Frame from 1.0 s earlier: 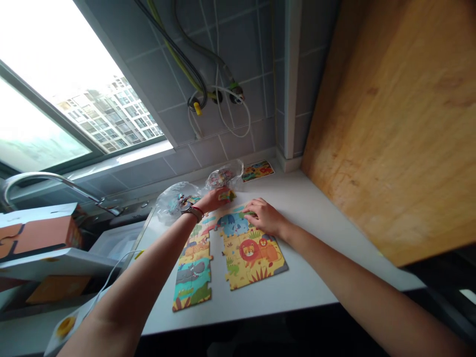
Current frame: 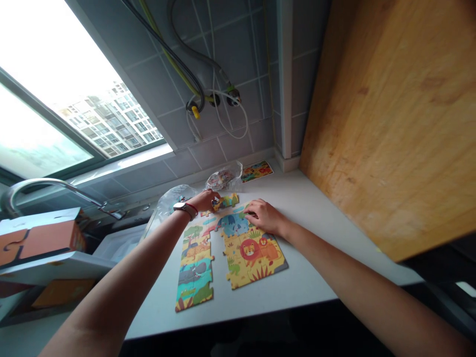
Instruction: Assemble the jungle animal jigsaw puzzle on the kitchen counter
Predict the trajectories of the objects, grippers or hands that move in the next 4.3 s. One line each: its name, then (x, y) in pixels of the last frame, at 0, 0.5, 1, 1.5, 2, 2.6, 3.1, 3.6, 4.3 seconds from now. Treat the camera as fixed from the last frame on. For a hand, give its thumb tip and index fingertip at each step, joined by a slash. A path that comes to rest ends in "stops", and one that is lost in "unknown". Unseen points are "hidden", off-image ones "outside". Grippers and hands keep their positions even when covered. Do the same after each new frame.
green grass puzzle piece: (231, 200) (230, 200) (242, 200) (237, 214) (233, 248) (229, 255) (229, 258) (219, 278) (219, 279)
yellow puzzle piece with explorer's legs: (218, 205) (217, 206) (226, 202) (219, 218) (210, 249) (201, 257) (192, 252) stops
yellow puzzle piece with explorer's head: (206, 212) (205, 212) (217, 206) (205, 223) (192, 257) (179, 263) (176, 259) stops
left hand: (216, 210)/(220, 199) (213, 211)/(219, 201) (225, 205)/(224, 202) (218, 218)/(222, 215) (211, 244)/(220, 240) (195, 253)/(205, 252) (220, 279)/(220, 249) (210, 291)/(216, 278) (211, 293)/(214, 280)
right hand: (246, 217)/(242, 215) (246, 216)/(241, 213) (243, 214)/(240, 205) (242, 218)/(236, 206) (239, 250)/(239, 242) (234, 265)/(223, 246) (228, 264)/(228, 251) (227, 256)/(227, 252) (228, 252)/(229, 249)

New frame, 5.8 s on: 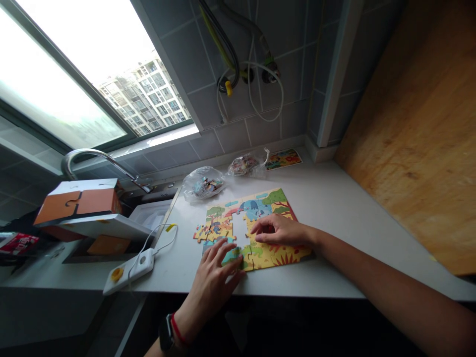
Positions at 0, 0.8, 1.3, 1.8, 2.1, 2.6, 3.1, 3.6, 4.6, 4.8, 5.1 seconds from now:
yellow puzzle piece with explorer's legs: (221, 229) (221, 229) (221, 229) (221, 229) (221, 229) (221, 229) (221, 229) (221, 229) (224, 229) (230, 234) (238, 235)
left hand: (239, 268)/(243, 259) (243, 292)/(241, 257) (228, 287)/(233, 261) (230, 287)/(233, 260) (230, 286)/(233, 259) (217, 281)/(231, 262) (202, 277)/(228, 260) (219, 277)/(233, 261) (222, 243)/(223, 233) (227, 241)/(229, 231) (233, 241)/(237, 234)
right hand: (255, 241)/(251, 236) (256, 242)/(256, 241) (256, 246)/(256, 245) (254, 249)/(251, 247) (252, 262)/(248, 259) (252, 264)/(246, 263) (253, 265)/(248, 265) (252, 268)/(243, 267) (251, 241)/(249, 242) stops

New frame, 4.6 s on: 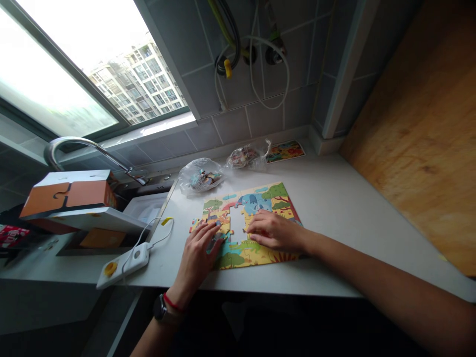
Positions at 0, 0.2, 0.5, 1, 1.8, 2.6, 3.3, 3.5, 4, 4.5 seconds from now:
yellow puzzle piece with explorer's legs: (222, 224) (228, 230) (236, 231) (239, 228) (241, 232) stops
yellow puzzle piece with explorer's head: (197, 226) (197, 226) (197, 226) (197, 226) (197, 226) (199, 226) (237, 222) (239, 220) (240, 219) (241, 216)
left hand: (220, 238)/(221, 227) (225, 236)/(227, 226) (232, 236)/(236, 229) (238, 241)/(244, 234) (236, 249)/(244, 235) (200, 229)/(199, 217) (231, 223)/(242, 213) (233, 221)/(243, 221) (232, 224)/(244, 221) (232, 231)/(244, 222)
right hand: (251, 237)/(248, 237) (251, 236)/(248, 236) (251, 235)/(248, 236) (251, 234)/(249, 236) (253, 244)/(247, 244) (253, 248)/(246, 243) (253, 250)/(245, 244) (253, 250)/(246, 244) (254, 246)/(247, 242) (253, 239)/(246, 236)

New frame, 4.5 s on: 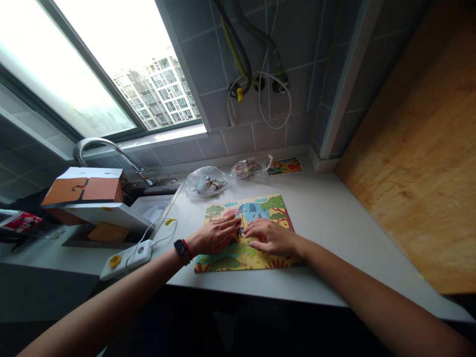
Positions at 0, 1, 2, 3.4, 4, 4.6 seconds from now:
jungle animal jigsaw puzzle: (245, 230) (245, 230) (245, 230) (245, 230) (259, 232) (270, 233)
yellow puzzle piece with explorer's head: (240, 222) hidden (253, 223) stops
left hand: (231, 236)/(242, 228) (235, 237)/(239, 236) (206, 233)/(211, 231) (210, 237)/(212, 236) (235, 253)/(238, 241) (254, 250)/(256, 239)
right hand: (249, 245)/(243, 242) (275, 194)/(275, 198) (276, 192)/(276, 194) (270, 201)/(271, 204) (278, 255)/(276, 228) (293, 239)/(288, 225)

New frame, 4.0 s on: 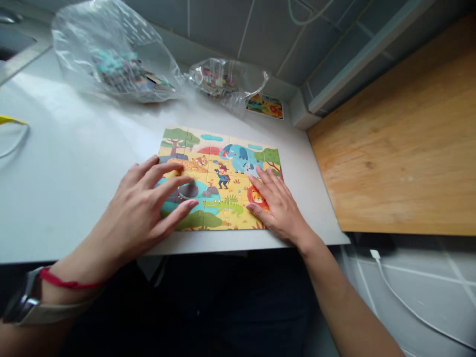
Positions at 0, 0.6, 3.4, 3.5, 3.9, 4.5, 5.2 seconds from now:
jungle animal jigsaw puzzle: (222, 179) (239, 183) (229, 186) stops
large clear plastic bag: (119, 58) (119, 58) hidden hidden (104, 107) (129, 114) (118, 121)
large bunch of blue puzzle pieces: (130, 75) (130, 75) hidden hidden (112, 118) (138, 123) (116, 130)
left hand: (189, 205)/(194, 188) (225, 204)/(227, 188) (153, 166)/(165, 152) (149, 164)/(160, 150) (36, 92)/outside (95, 131)/(84, 99) (86, 130)/(70, 76)
right hand: (246, 207)/(246, 178) (268, 193)/(263, 176) unknown

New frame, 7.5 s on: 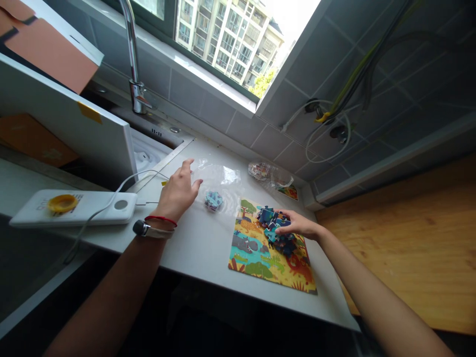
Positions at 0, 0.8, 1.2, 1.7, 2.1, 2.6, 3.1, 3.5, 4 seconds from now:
large clear plastic bag: (218, 188) (217, 188) (221, 192) (217, 168) (215, 175) stops
small bunch of blue puzzle pieces: (213, 201) (213, 201) (217, 203) (307, 225) (296, 245) stops
left hand: (199, 180)/(193, 161) (199, 182)/(197, 170) (199, 182)/(204, 173) (198, 170)/(189, 148) (220, 192)/(221, 171) (211, 250)/(219, 241) (219, 261)/(223, 253) (245, 242)/(249, 231) (282, 231)/(280, 207)
right hand: (275, 230)/(268, 214) (220, 203)/(219, 192) (213, 214)/(216, 205) (302, 224)/(302, 214) (316, 244)/(306, 238) (323, 248)/(310, 249) (309, 240)/(310, 235) (315, 247)/(307, 246) (307, 247)/(302, 242)

